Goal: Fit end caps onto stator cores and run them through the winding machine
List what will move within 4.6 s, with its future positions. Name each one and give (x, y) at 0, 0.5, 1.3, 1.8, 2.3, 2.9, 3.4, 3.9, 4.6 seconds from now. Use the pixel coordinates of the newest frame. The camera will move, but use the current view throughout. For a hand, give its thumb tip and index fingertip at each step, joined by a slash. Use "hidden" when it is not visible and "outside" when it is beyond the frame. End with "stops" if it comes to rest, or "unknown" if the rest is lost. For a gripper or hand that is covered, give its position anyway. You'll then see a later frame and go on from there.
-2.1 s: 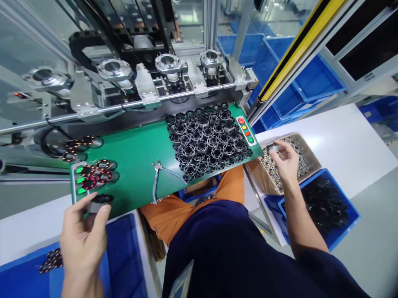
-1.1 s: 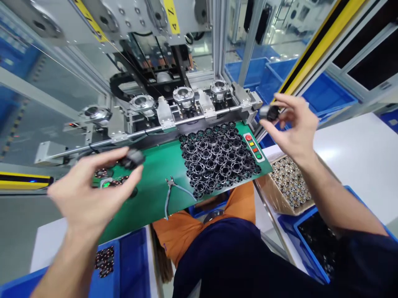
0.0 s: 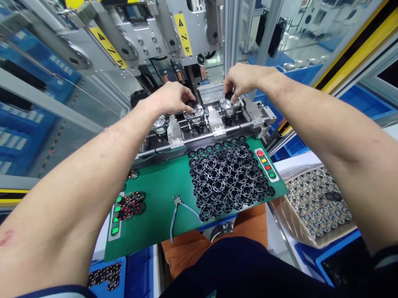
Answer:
stator core with black end caps: hidden hidden hidden (198, 197) (141, 236) (137, 241) (148, 240) (104, 241) (94, 127)
stator core with black end caps: hidden hidden hidden (221, 189) (292, 187) (294, 188) (289, 190) (298, 173) (150, 113)
left hand: (195, 114)/(192, 102) (192, 111)/(193, 101) (203, 164)/(198, 152) (205, 204)/(196, 201) (150, 238)/(141, 223) (149, 240)/(135, 233) (152, 242)/(141, 227) (117, 241)/(107, 220) (106, 130)/(101, 122)
right hand: (221, 98)/(233, 92) (230, 118)/(222, 100) (223, 150)/(221, 146) (223, 195)/(223, 192) (281, 192)/(291, 180) (284, 191)/(293, 182) (281, 192)/(289, 182) (284, 180)/(295, 164) (153, 122)/(146, 111)

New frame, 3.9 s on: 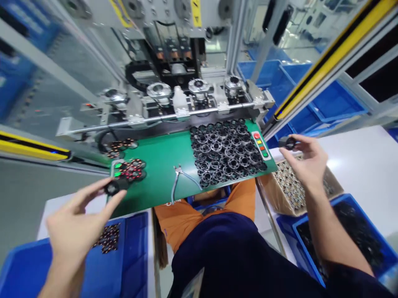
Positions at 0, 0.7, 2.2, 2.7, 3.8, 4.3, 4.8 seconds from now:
stator core with black end caps: (114, 187) (105, 85) (116, 93) stops
stator core with black end caps: (288, 143) (159, 80) (159, 84) stops
blue-handled cutting pliers: (181, 178) (181, 178) (181, 178) (181, 178) (181, 178) (180, 177) (136, 198)
left hand: (124, 191)/(115, 171) (112, 88)/(103, 81) (115, 107)/(112, 90) (114, 107)/(113, 90) (111, 107)/(104, 82) (175, 186)/(173, 183) (120, 211)/(124, 206)
right hand: (277, 149)/(286, 137) (158, 90)/(152, 78) (160, 88)/(151, 76) (159, 89)/(157, 76) (157, 88)/(158, 68) (228, 76)/(231, 64) (276, 150)/(276, 136)

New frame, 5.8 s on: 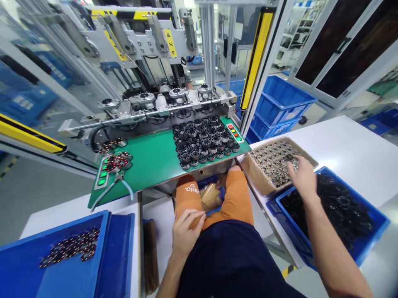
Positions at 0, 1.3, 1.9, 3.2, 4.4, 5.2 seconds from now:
silver stator core: hidden hidden (290, 167) hidden (289, 176) (290, 177)
black plastic end cap: hidden hidden (323, 198) (298, 175) stops
left hand: (201, 213)/(205, 214) (270, 180)/(273, 183) (288, 171)/(286, 169) (305, 175)/(292, 175) (294, 168)/(298, 171) (294, 167)/(298, 173)
right hand: (282, 163)/(287, 156) (306, 205)/(301, 196) (327, 191)/(322, 190) (294, 178)/(295, 170) (288, 179)/(296, 170) (289, 177)/(296, 172)

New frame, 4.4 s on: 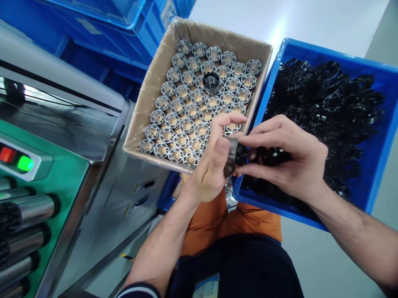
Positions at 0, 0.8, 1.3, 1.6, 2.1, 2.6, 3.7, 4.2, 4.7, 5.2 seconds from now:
silver stator core: (231, 151) (232, 149) (222, 148) (237, 138) (225, 139) (233, 140) (236, 84) stops
silver stator core: (228, 169) (234, 172) (234, 164) (234, 160) (231, 160) (232, 163) (222, 72) (242, 139) (245, 145) (220, 135)
black plastic end cap: (241, 154) (245, 150) (227, 158) hidden hidden hidden hidden hidden hidden hidden
black plastic end cap: (269, 156) (272, 153) (272, 149) (259, 140) (248, 141) (246, 138) (226, 85) stops
black plastic end cap: hidden hidden hidden hidden hidden hidden (276, 122) (257, 143) (253, 146) (222, 129)
left hand: (225, 142)/(245, 123) (224, 135)/(248, 129) (216, 110)/(230, 139) (240, 121)/(245, 124) (238, 131)/(237, 132) (228, 129)/(244, 131) (247, 74)/(218, 37) (248, 112)/(241, 132) (247, 126)/(257, 127) (209, 97)/(222, 133)
right hand: (232, 176)/(235, 141) (231, 168)/(239, 144) (244, 163)/(265, 130) (240, 162)/(250, 122) (246, 160)/(250, 131) (240, 157)/(249, 126) (266, 124)/(271, 112) (256, 138)/(253, 132) (257, 141)/(252, 136) (262, 136)/(274, 127)

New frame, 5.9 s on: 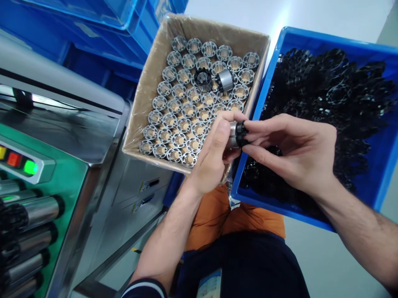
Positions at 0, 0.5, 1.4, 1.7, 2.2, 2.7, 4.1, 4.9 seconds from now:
silver stator core: (233, 135) (226, 123) (223, 42) stops
silver stator core: hidden hidden (216, 148) (210, 114) (231, 149) (222, 146) (229, 149) (215, 135)
silver stator core: hidden hidden (207, 165) (218, 139) hidden hidden (228, 169) (215, 155)
black plastic end cap: (241, 134) (238, 120) (230, 44) stops
black plastic end cap: hidden hidden hidden (297, 131) (259, 149) (259, 138) (240, 149) hidden
left hand: (234, 115)/(245, 126) (255, 109)/(244, 112) (220, 161)/(215, 153) (226, 120)/(221, 115) (264, 165)/(253, 146) (254, 157)/(245, 142) (226, 138)/(247, 125) (207, 108)/(226, 115)
right hand: (243, 149)/(244, 128) (250, 141)/(256, 117) (269, 151)/(257, 145) (268, 143)/(272, 104) (263, 162)/(259, 116) (248, 158)/(255, 130) (233, 171)/(235, 137) (250, 160)/(253, 129)

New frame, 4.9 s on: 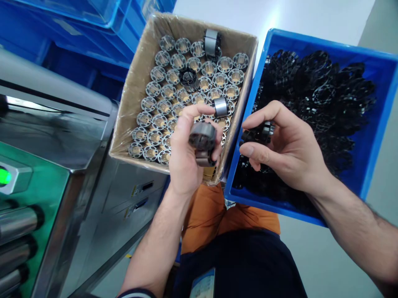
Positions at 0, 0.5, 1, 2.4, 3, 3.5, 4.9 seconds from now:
silver stator core: (203, 137) (220, 140) (218, 144) (215, 65) stops
silver stator core: (205, 157) (215, 164) (214, 164) (194, 130) (218, 155) (213, 145) (217, 157)
black plastic end cap: (254, 135) (247, 143) (228, 147) (214, 74) stops
black plastic end cap: hidden hidden hidden (319, 109) (242, 152) (232, 148) (243, 149)
left hand: (192, 109)/(214, 117) (216, 136)/(232, 127) (209, 133)/(234, 138) (205, 111)/(202, 116) (251, 164)/(238, 150) (211, 123)/(218, 124) (259, 156)/(234, 156)
right hand: (237, 161)/(242, 130) (229, 163)/(239, 135) (223, 170)/(225, 141) (296, 116)/(299, 110) (256, 174)/(251, 137) (233, 185)/(237, 136) (242, 148)/(244, 135)

